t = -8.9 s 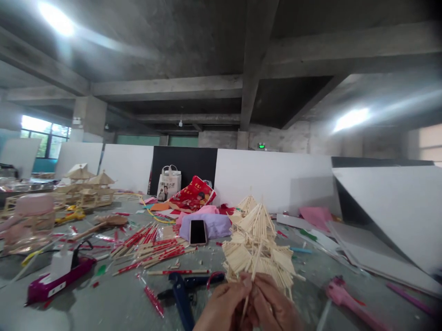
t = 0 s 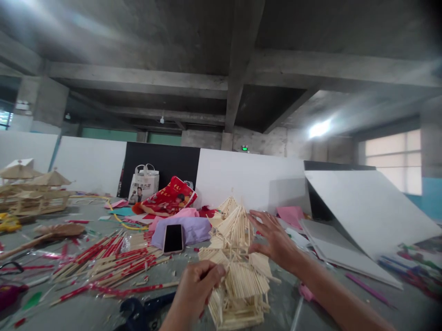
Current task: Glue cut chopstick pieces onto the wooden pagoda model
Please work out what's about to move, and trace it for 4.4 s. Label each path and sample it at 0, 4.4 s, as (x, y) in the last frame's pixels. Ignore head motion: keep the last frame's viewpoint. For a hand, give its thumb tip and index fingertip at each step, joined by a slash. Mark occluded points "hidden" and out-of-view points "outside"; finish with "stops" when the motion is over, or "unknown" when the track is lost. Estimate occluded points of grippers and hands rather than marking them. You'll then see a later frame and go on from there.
left hand: (224, 263)/(218, 285) (221, 291)/(216, 314)
right hand: (249, 248)/(247, 216) (251, 241)/(248, 236)

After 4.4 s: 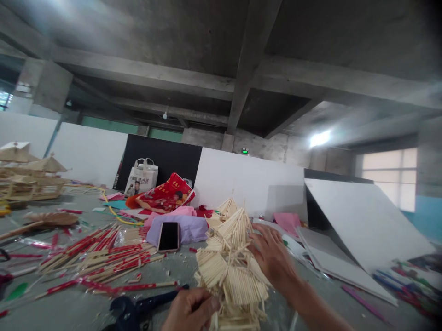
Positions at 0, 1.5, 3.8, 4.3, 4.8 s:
dark blue cutting pliers: (135, 308) (135, 308) hidden (140, 319) (135, 328)
left hand: (220, 296)/(212, 320) outside unknown
right hand: (252, 245)/(249, 240) outside unknown

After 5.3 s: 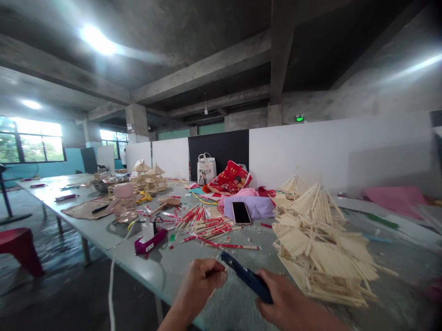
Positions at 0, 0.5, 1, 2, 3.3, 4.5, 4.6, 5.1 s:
dark blue cutting pliers: (247, 276) (248, 280) (244, 269) (248, 266) (244, 274) (229, 247) (230, 249) (231, 263)
short cut chopstick piece: (224, 268) (218, 290) (225, 259) (224, 250) (218, 260) (209, 240) (202, 242) (215, 253)
left hand: (227, 274)/(225, 283) (228, 276)/(224, 284) (222, 266)/(228, 268) (224, 247)/(228, 261) (222, 257)/(222, 277) (212, 240)/(213, 250) (208, 237)/(209, 250) (219, 246)/(221, 252)
right hand: (266, 304)/(254, 284) (271, 310)/(254, 289) (265, 300)/(249, 278) (265, 297)/(250, 280) (249, 292)/(255, 286) (230, 260)/(238, 264) (231, 259)/(240, 260) (235, 276)/(239, 263)

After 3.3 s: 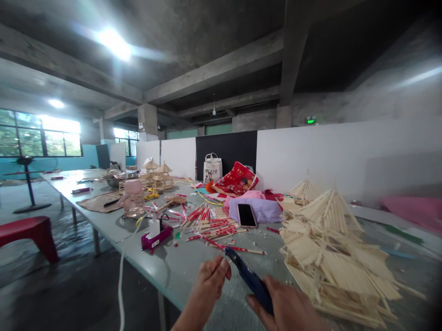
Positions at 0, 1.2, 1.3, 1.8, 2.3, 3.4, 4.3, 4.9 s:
dark blue cutting pliers: (250, 279) (234, 249) (235, 251) (235, 266) (240, 262) stops
short cut chopstick piece: (223, 261) (214, 240) (207, 242) (220, 254) (281, 280) (245, 260) (374, 273) (364, 262)
left hand: (227, 259)/(227, 280) (217, 241)/(218, 251) (213, 238)/(213, 250) (224, 247)/(226, 253) (287, 274)/(286, 286) (253, 234)/(249, 241) (392, 275)/(383, 287) (367, 256)/(361, 270)
right hand: (254, 298)/(260, 292) (235, 263)/(243, 268) (236, 262)/(245, 263) (239, 280)/(243, 267) (331, 297)/(315, 274) outside/(335, 318) (399, 318)/(375, 257) (378, 261)/(373, 222)

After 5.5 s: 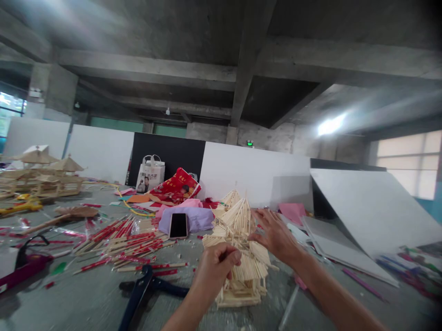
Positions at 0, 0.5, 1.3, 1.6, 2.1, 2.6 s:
short cut chopstick piece: (239, 256) (245, 246) (252, 234) (252, 234) stops
left hand: (241, 251)/(240, 260) (247, 233)/(253, 230) (246, 237)/(256, 229) (244, 234)/(256, 227) (242, 230)/(255, 225) (242, 231)/(253, 224)
right hand: (250, 236)/(250, 210) (250, 235)/(249, 213) (254, 235)/(258, 250) (250, 233)/(252, 248) (250, 233)/(254, 245) (250, 232)/(255, 243)

